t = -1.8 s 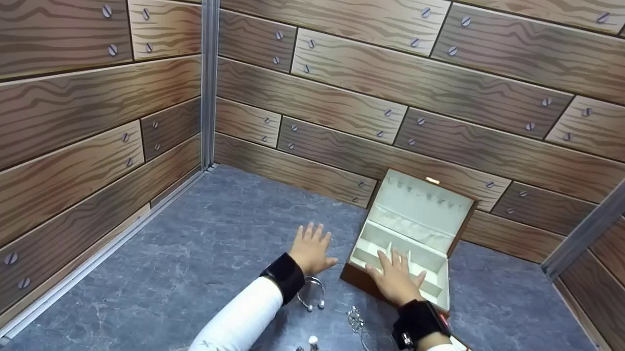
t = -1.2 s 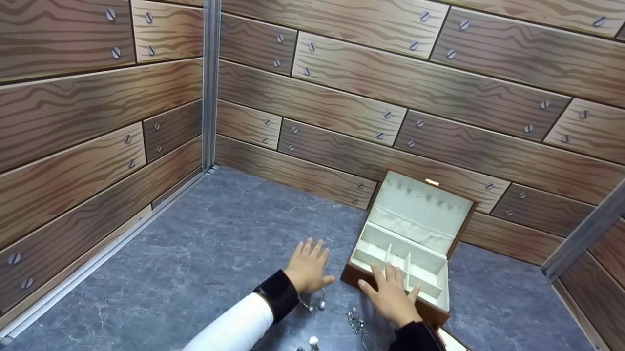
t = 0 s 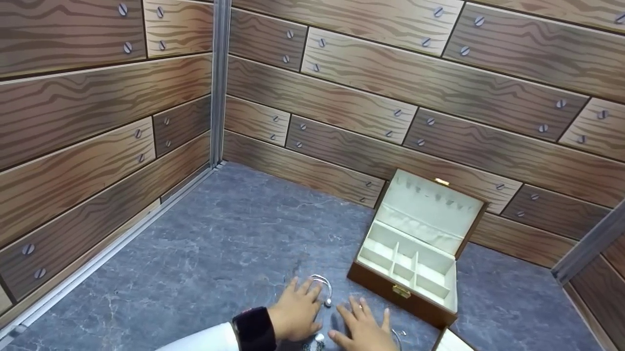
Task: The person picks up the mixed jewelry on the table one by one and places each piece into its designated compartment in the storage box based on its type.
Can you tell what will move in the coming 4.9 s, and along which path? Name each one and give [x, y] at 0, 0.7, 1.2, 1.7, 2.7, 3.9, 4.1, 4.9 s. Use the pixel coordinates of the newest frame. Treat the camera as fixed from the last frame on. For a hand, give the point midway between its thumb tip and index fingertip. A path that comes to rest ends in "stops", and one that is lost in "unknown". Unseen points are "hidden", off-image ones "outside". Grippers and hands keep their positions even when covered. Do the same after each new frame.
silver open cuff bangle: [320, 290] [320, 290] [321, 289] [323, 292] [329, 296] [389, 256] [385, 254] [371, 260]
left hand: [332, 314] [318, 283] unknown
right hand: [341, 317] [335, 299] [343, 302] [343, 300] [349, 303] [410, 267] [406, 264] [393, 270]

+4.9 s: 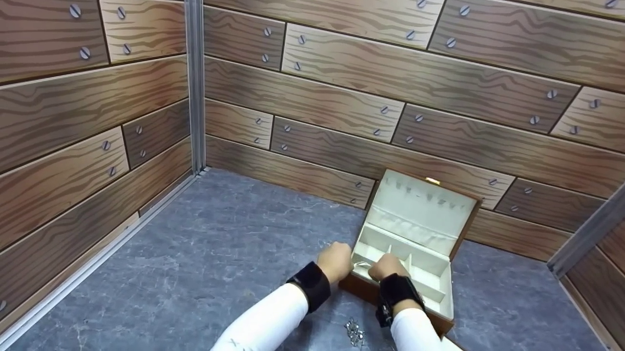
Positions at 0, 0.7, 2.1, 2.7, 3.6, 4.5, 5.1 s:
thin silver charm bracelet: [355, 333] [355, 333] [355, 333] outside outside [424, 300] [426, 299]
left hand: [355, 266] [354, 265] [365, 324] [367, 340] [369, 313] [416, 272] [403, 265]
right hand: [386, 276] [384, 276] [398, 343] outside [406, 335] [453, 299] [462, 306]

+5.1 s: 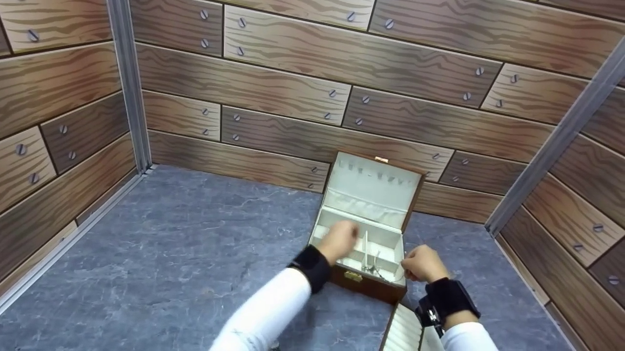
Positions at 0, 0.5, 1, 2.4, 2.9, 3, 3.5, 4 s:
dark band ring: hidden hidden hidden hidden hidden hidden [315, 349] [376, 335]

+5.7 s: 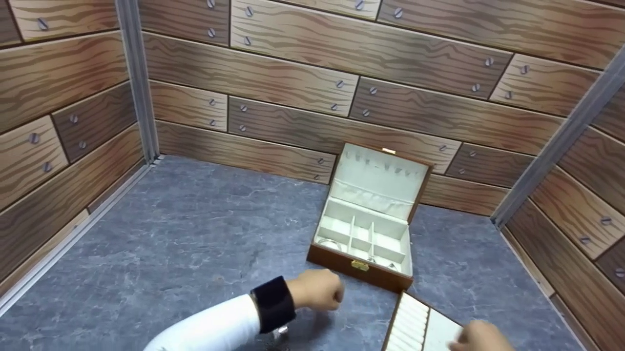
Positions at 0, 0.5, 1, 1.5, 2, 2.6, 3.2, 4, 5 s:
thin metal ring: hidden hidden hidden [341, 311] [380, 312] [408, 338] [408, 341] hidden hidden
left hand: [345, 306] [319, 341] unknown

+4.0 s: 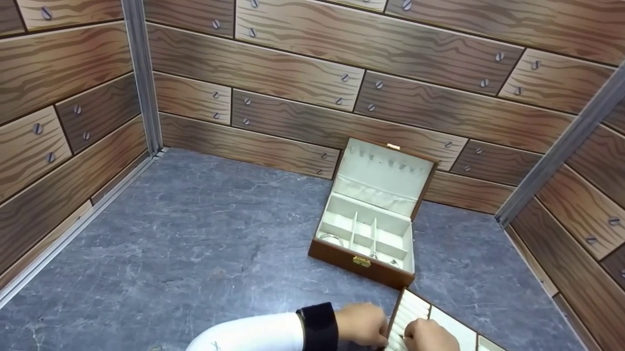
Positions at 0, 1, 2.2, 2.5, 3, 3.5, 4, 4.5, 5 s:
long chain necklace with pendant: [278, 340] [278, 340] [278, 339] [292, 330] [306, 272] [334, 269] [352, 255] [367, 210] [366, 177]
left hand: [387, 345] [343, 306] [308, 307] [325, 281] [292, 232] [298, 284] [343, 301] [329, 239] [325, 235]

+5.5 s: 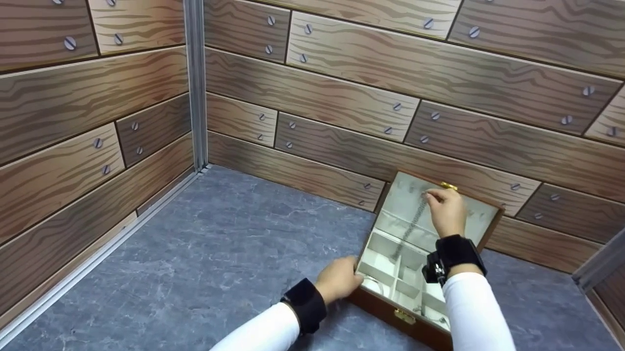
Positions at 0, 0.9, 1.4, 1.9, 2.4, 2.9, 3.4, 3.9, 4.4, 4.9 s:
right hand: [433, 197] [432, 193] [433, 198] [432, 194] [426, 200] [429, 196] [429, 195] [417, 220] [414, 255] unknown

